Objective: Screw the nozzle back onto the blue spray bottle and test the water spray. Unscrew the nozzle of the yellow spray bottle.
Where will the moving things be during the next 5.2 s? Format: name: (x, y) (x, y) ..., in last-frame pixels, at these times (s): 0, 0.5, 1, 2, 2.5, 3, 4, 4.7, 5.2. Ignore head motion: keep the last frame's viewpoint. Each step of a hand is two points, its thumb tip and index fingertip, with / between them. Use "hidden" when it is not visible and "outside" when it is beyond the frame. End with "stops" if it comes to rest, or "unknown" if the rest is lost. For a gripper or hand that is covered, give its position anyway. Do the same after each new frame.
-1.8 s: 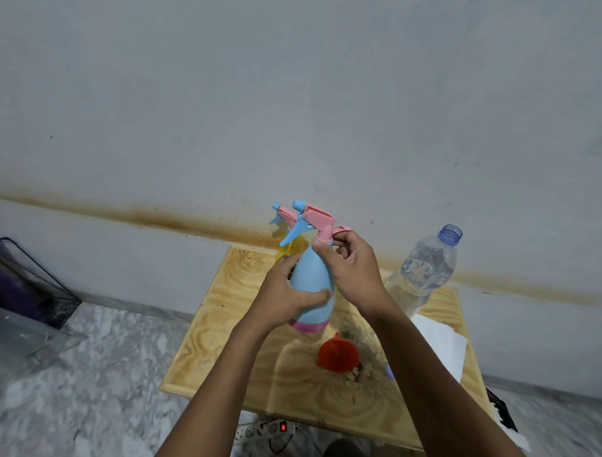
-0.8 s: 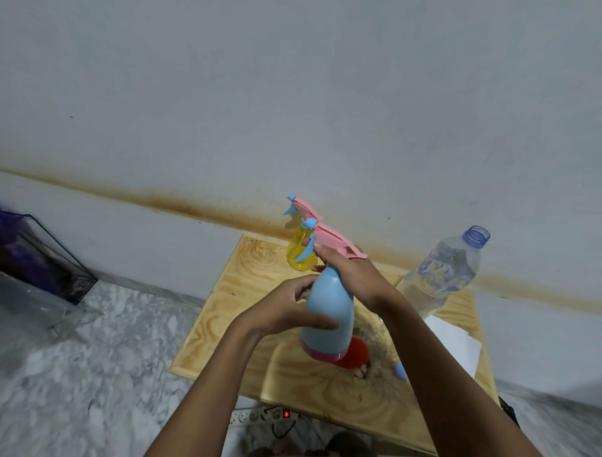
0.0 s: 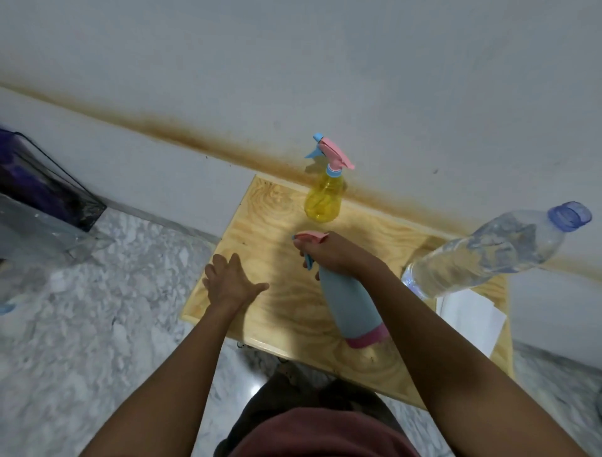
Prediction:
blue spray bottle: (346, 297) (342, 300) (346, 300) (318, 249) (282, 191) (277, 181) stops
yellow spray bottle: (324, 200) (324, 200) (324, 200) (324, 200) (325, 196) (322, 189) (347, 242) (374, 267) (381, 272)
pink spray nozzle with blue collar: (333, 154) (333, 154) (333, 154) (333, 154) (333, 154) (335, 156) (373, 166) (411, 173) (443, 177)
left hand: (271, 283)/(236, 259) (271, 283)/(237, 259) (271, 283)/(237, 260) (328, 273)/(311, 231) (291, 213)/(278, 180) (278, 201)/(275, 174) (370, 251)/(348, 206) (391, 272)/(382, 223) (398, 272)/(392, 225)
right hand: (296, 236)/(296, 246) (292, 247)/(293, 254) (297, 245)/(304, 263) (303, 220)/(315, 201) (324, 189)/(340, 181) (325, 174)/(336, 166) (354, 196)/(363, 186) (401, 207)/(408, 177) (414, 205)/(415, 193)

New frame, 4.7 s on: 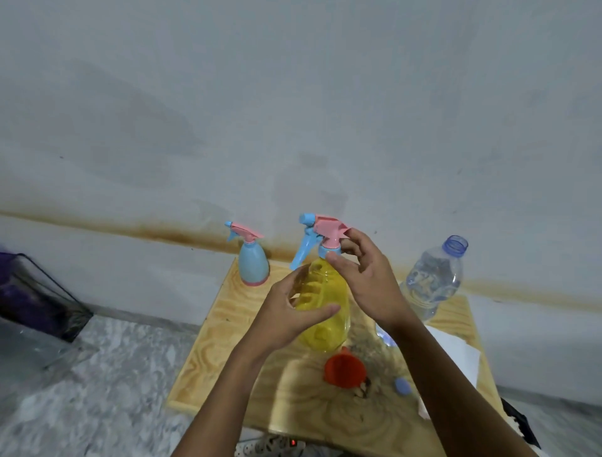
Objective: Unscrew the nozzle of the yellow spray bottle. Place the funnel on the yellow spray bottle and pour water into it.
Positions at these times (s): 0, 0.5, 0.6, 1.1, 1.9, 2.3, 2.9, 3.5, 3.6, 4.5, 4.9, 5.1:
yellow spray bottle: (323, 305) (329, 309) (328, 310) (320, 317) (315, 323) (307, 331) (311, 329) (311, 331) (312, 332) (324, 337) stops
pink spray nozzle with blue collar: (327, 230) (345, 229) (343, 229) (324, 242) (364, 228) (347, 259) (335, 308) (339, 314) stops
red-orange funnel: (345, 369) (345, 369) (345, 369) (345, 369) (345, 369) (345, 369) (345, 369) (345, 369) (345, 369) (362, 301) (337, 302) (337, 301)
left hand: (337, 307)/(325, 271) (342, 307)/(330, 271) (343, 308)/(329, 270) (337, 318)/(318, 280) (327, 337)/(307, 301) (323, 346)/(303, 315) (326, 342)/(309, 316) (327, 344)/(307, 317) (327, 345)/(306, 318) (334, 343)/(317, 319) stops
right hand: (328, 254)/(330, 234) (336, 252)/(334, 243) (334, 253)/(334, 243) (308, 266)/(320, 253) (358, 253)/(358, 239) (353, 272)/(354, 262) (343, 312)/(344, 312) (349, 325)/(351, 317) (350, 343)/(353, 330) (384, 297)/(378, 290) (358, 296)/(351, 292) (360, 294)/(352, 291)

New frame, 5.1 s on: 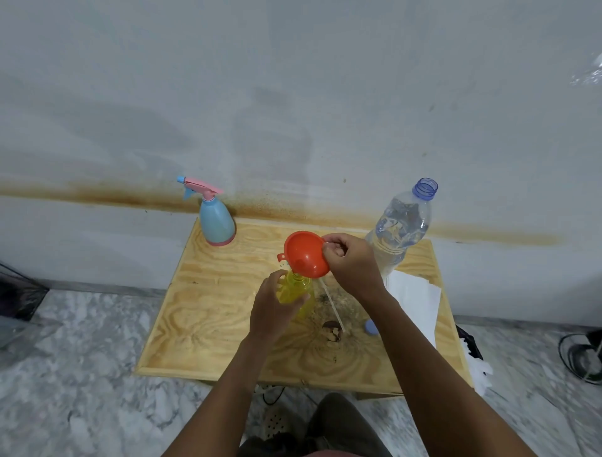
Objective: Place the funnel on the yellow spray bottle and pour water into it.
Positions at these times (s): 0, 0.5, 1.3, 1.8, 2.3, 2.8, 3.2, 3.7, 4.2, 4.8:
large clear water bottle: (398, 232) (398, 232) (398, 232) (394, 239) (394, 237) (395, 239) (389, 291) (385, 325) (383, 341) (385, 345)
left hand: (309, 294)/(287, 272) (300, 298)/(282, 267) (282, 250)/(283, 241) (280, 250)/(283, 241) (280, 253)/(284, 241) (280, 255)/(283, 241) stops
right hand: (330, 245)/(322, 243) (325, 251)/(319, 248) (409, 251)/(426, 237) (382, 234)/(421, 200) (390, 220)/(421, 197) (390, 218)/(417, 178) (372, 249)/(380, 208) (358, 276)/(359, 240) (348, 286)/(342, 259) (345, 288)/(336, 269)

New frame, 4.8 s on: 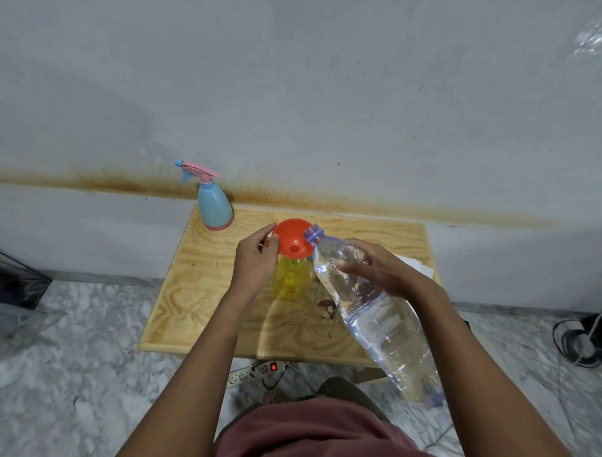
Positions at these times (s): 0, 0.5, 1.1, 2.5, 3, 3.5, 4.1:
large clear water bottle: (374, 314) (376, 316) (379, 316) (378, 316) (378, 315) (374, 312) (375, 252)
right hand: (336, 260)/(328, 244) (338, 261)/(327, 247) (338, 261)/(329, 246) (333, 262)/(324, 248) (333, 261)/(325, 249) (331, 263)/(326, 244) (374, 214)/(390, 186)

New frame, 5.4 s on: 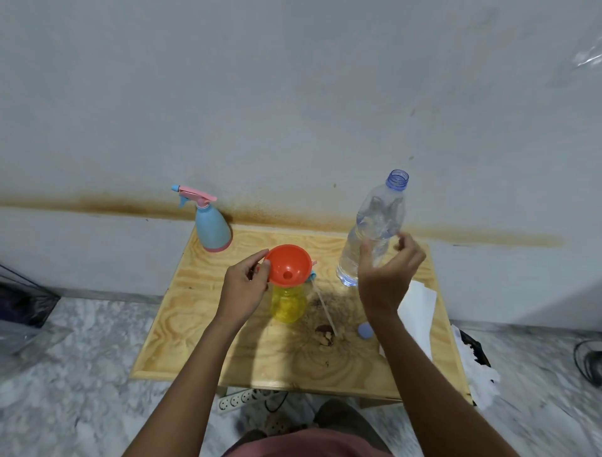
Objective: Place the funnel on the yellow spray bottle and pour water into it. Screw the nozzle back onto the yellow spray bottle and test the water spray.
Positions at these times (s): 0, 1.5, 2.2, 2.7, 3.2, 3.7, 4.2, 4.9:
yellow spray bottle: (289, 302) (288, 296) (287, 295) (288, 296) (287, 294) (280, 277) (271, 275) (270, 276)
pink spray nozzle with blue collar: (312, 274) (312, 274) (312, 274) (299, 265) (300, 246) (329, 178) (314, 173) (272, 213)
red-orange funnel: (288, 266) (342, 297) (339, 296) (335, 302) stops
left hand: (265, 259)/(266, 245) (297, 295)/(285, 270) (298, 299)/(283, 271) (299, 305)/(287, 281) (304, 301)/(286, 275) (292, 285)/(279, 258) (283, 281)/(268, 251) (286, 269)/(271, 248)
right hand: (363, 241)/(393, 233) (362, 292)/(360, 288) (350, 285)/(351, 274) (300, 271)/(312, 268) (302, 254)/(306, 258) (323, 193)/(323, 184) (306, 188)/(308, 173) (268, 226)/(272, 217)

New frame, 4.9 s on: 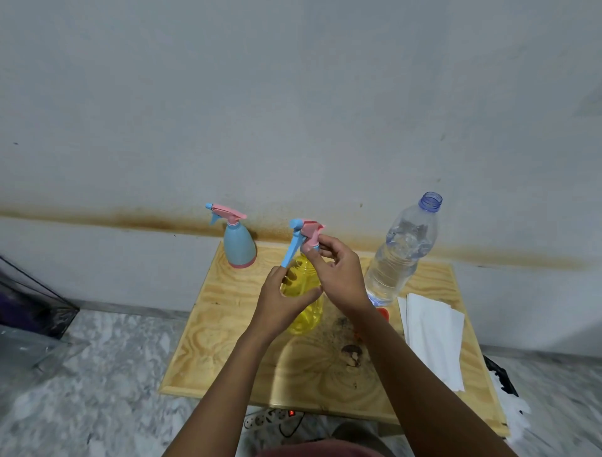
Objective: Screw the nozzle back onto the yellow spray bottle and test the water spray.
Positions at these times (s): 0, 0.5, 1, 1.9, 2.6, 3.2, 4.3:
yellow spray bottle: (303, 294) (304, 286) (301, 283) (313, 290) (317, 298) (319, 316) (321, 344)
pink spray nozzle with blue collar: (309, 232) (303, 217) (310, 209) (308, 212) (312, 221) (325, 241) (273, 284)
left hand: (321, 287)/(304, 266) (319, 280)/(302, 256) (317, 273)/(304, 250) (328, 278)/(322, 256) (329, 288)/(326, 264) (334, 313)/(333, 288) (257, 336)/(224, 324)
right hand: (305, 244)/(308, 236) (307, 237)/(311, 229) (303, 236)/(309, 226) (311, 236)/(317, 233) (315, 249)/(311, 235) (305, 254)/(302, 235) (267, 292)/(264, 296)

